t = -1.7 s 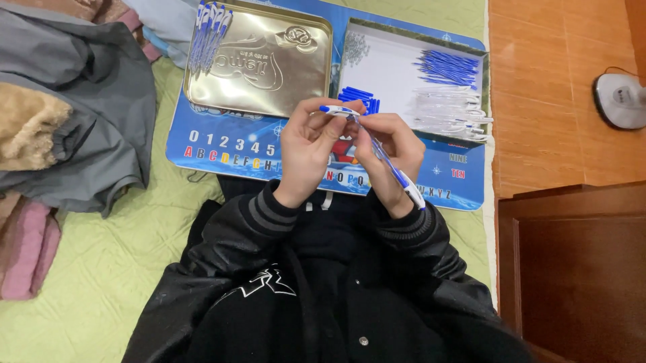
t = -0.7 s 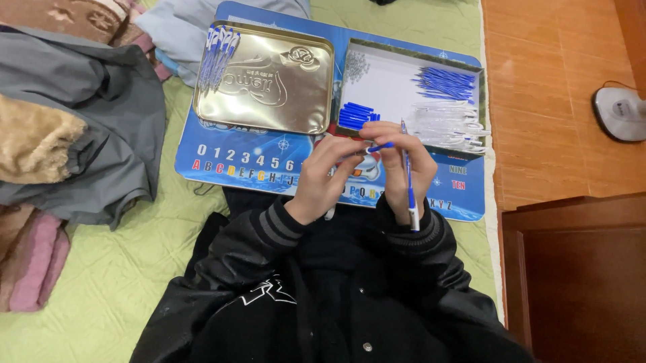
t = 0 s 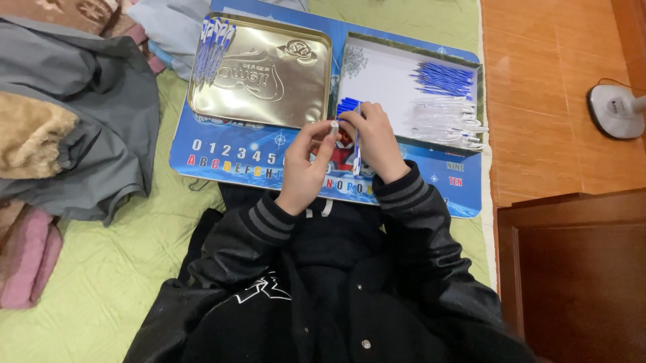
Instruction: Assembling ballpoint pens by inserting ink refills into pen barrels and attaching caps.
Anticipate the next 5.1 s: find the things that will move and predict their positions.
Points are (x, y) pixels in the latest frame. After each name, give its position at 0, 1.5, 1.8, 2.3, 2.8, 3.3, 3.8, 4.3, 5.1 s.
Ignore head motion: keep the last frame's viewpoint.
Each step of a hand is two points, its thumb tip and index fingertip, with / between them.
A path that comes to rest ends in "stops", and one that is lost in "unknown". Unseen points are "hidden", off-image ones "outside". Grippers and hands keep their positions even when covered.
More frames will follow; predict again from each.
blue and white ballpoint pen: (357, 149) (463, 102) (396, 136) (384, 77) (366, 56) (401, 111) (459, 102) (462, 116) (416, 129)
clear pen barrel with white clip: (334, 129) (465, 38) (376, 89) hidden hidden hidden hidden hidden hidden
blue ink refill: hidden (359, 114) (353, 115) (325, 101) (319, 97) hidden hidden hidden hidden
left hand: (333, 137)/(337, 123) (343, 144)/(348, 151) (339, 142)/(345, 148) (316, 133)/(323, 132) (312, 133)/(319, 130) (336, 130)/(348, 122) (323, 129)/(336, 128) (233, 70)/(243, 76) (225, 61)/(214, 58)
right hand: (340, 122)/(342, 119) (429, 48)/(411, 35) (360, 99)/(351, 102) (362, 77)/(368, 86) (347, 52)/(354, 65) (365, 82)/(365, 81) (458, 90)/(457, 90) (458, 104)/(456, 101) (404, 106)/(399, 102)

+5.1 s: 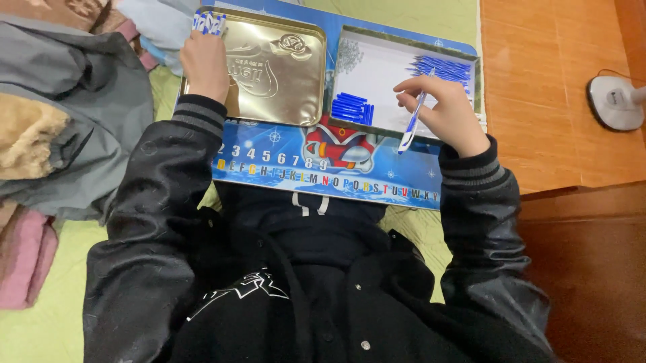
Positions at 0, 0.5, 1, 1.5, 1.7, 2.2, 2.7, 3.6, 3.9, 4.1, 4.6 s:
blue and white ballpoint pen: (413, 121) (382, 165) (409, 178) (395, 176) (387, 173) (391, 176) (398, 175) (349, 139) (352, 140) (356, 141) (368, 153)
clear pen barrel with white clip: hidden (340, 147) (341, 140) (334, 110) (334, 114) (336, 121) (340, 169) (331, 121) (311, 111) (304, 122) (362, 103)
blue pen push button: hidden hidden (343, 135) (315, 103) (317, 109) (323, 119) (371, 137) hidden hidden hidden hidden
left hand: (218, 53)/(206, 50) (336, 153)/(340, 144) (337, 148)/(342, 135) (337, 118)/(331, 96) (340, 121)/(334, 103) (343, 127)/(335, 113) (354, 142)/(360, 131) (329, 131)/(331, 118) (313, 121)/(308, 101) (289, 111)/(283, 87) (324, 121)/(332, 118)
right hand: (400, 97)/(395, 93) (361, 127)/(358, 117) (385, 141)/(357, 125) (360, 135)/(364, 125) (354, 130)/(355, 124) (358, 132)/(355, 122) (371, 136)/(362, 129) (336, 112)/(337, 109) (336, 114)/(338, 114) (340, 112)/(340, 110) (340, 114)/(333, 104)

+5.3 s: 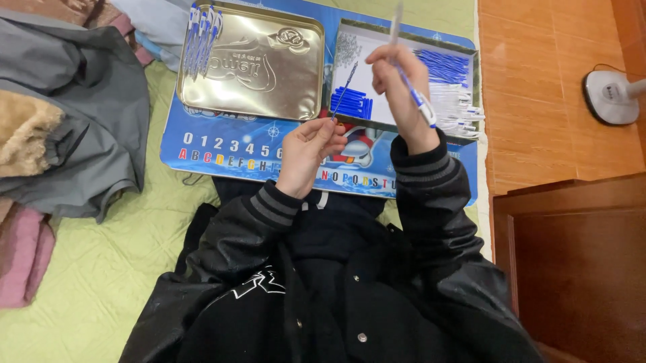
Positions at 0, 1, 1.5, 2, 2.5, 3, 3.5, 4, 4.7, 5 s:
blue and white ballpoint pen: (412, 91) (363, 106) (420, 98) (461, 93) (455, 85) (461, 76) (428, 115) (401, 133) (401, 182) (427, 169)
clear pen barrel with white clip: hidden hidden hidden hidden hidden hidden hidden (245, 43) (346, 139) (337, 133)
blue ink refill: (344, 89) (307, 80) hidden hidden hidden hidden hidden hidden hidden hidden
blue pen push button: hidden hidden hidden hidden hidden hidden hidden (249, 36) (352, 128) (342, 122)
left hand: (332, 123)/(338, 123) (321, 116)/(329, 115) (327, 117)/(337, 106) (332, 119)/(342, 111) (326, 118)/(339, 112) (281, 73)/(286, 70) (208, 44)/(211, 51) (236, 62)/(237, 43) (344, 146)/(351, 133) (330, 135)/(340, 123)
right hand: (380, 67)/(372, 65) (318, 81)/(309, 84) unknown

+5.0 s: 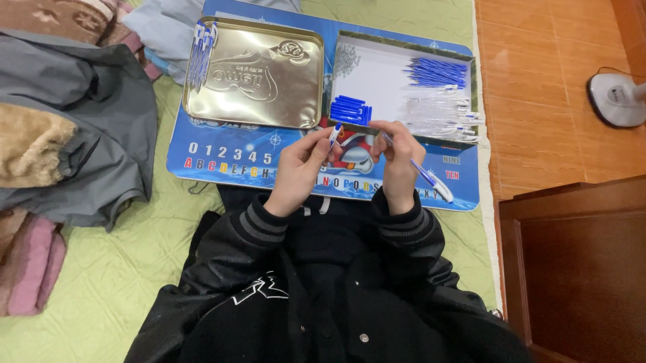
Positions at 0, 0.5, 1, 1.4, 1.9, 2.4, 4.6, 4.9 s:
blue and white ballpoint pen: (422, 171) (405, 167) (388, 168) (383, 176) (405, 165) (365, 107) hidden (366, 108)
clear pen barrel with white clip: (334, 138) (333, 116) (328, 121) (335, 131) (343, 161) (302, 120) hidden (334, 78)
blue ink refill: hidden hidden hidden hidden hidden hidden (305, 82) (319, 71)
blue pen push button: (338, 127) (317, 108) (316, 119) (334, 131) (370, 128) hidden hidden hidden
left hand: (327, 140)/(337, 129) (333, 122)/(324, 108) (333, 127)/(324, 115) (343, 136)/(332, 127) (353, 145)/(352, 133) (301, 120)/(300, 100) (305, 111)/(313, 110) (328, 103)/(337, 97)
right hand: (398, 132)/(369, 127) (361, 135)/(361, 126) (348, 131)/(347, 123) (364, 133)/(354, 117) (371, 125)/(365, 122) (343, 95)/(344, 98) unknown

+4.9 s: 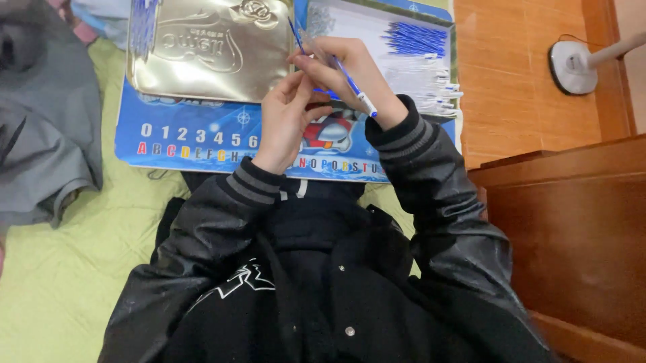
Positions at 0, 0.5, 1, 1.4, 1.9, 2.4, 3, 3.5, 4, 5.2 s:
blue and white ballpoint pen: (351, 84) (432, 46) (464, 56) (501, 67) (528, 64) (504, 68) (436, 69) (367, 115) (389, 142) (359, 124)
clear pen barrel with white clip: (315, 48) (366, 42) (412, 36) (455, 37) (416, 60) hidden hidden hidden hidden hidden
clear pen barrel with white clip: hidden hidden hidden hidden hidden hidden hidden (322, 107) (318, 117) (295, 76)
blue pen push button: hidden hidden hidden hidden hidden hidden hidden hidden (300, 92) (275, 71)
left hand: (309, 77)/(317, 69) (305, 80)/(312, 66) (402, 48)/(405, 28) (434, 42)/(434, 39) (403, 63)/(397, 49) (249, 1)/(241, 11) (155, 10)/(167, 5) (311, 113)/(324, 100) (317, 108)/(316, 94) (298, 79)/(294, 69)
right hand: (300, 54)/(298, 60) (416, 40)/(420, 33) unknown

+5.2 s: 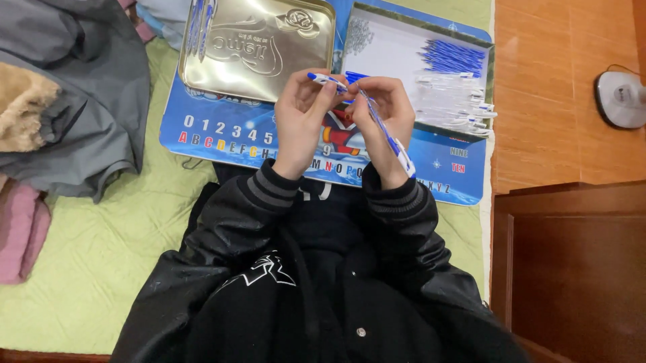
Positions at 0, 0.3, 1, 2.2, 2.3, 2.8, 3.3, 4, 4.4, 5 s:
blue and white ballpoint pen: (387, 133) (387, 139) (386, 134) (401, 151) (433, 157) (382, 81) (372, 82) (379, 111) (455, 39) (427, 48)
clear pen barrel with white clip: (329, 82) (333, 84) (333, 81) (361, 109) (357, 105) (305, 78) (306, 78) (358, 58) outside hidden
blue ink refill: hidden hidden hidden hidden hidden hidden hidden hidden (349, 72) (327, 67)
blue pen push button: (311, 76) (315, 82) (312, 80) (376, 109) (405, 105) hidden hidden hidden hidden hidden
left hand: (332, 85)/(329, 75) (337, 88)/(334, 78) (332, 85)/(333, 75) (359, 111)/(362, 98) (353, 107)/(359, 96) (308, 83)/(307, 66) (310, 84)/(309, 68) (329, 99)/(335, 93) (335, 106)/(340, 98) (325, 101)/(330, 94)
right hand: (356, 95)/(360, 87) (352, 102)/(352, 97) (358, 98)/(359, 89) (380, 107)/(371, 99) (411, 101)/(395, 94) (361, 67)/(362, 70) (351, 65)/(352, 69) (348, 69)/(341, 60) outside (375, 9)/(369, 15)

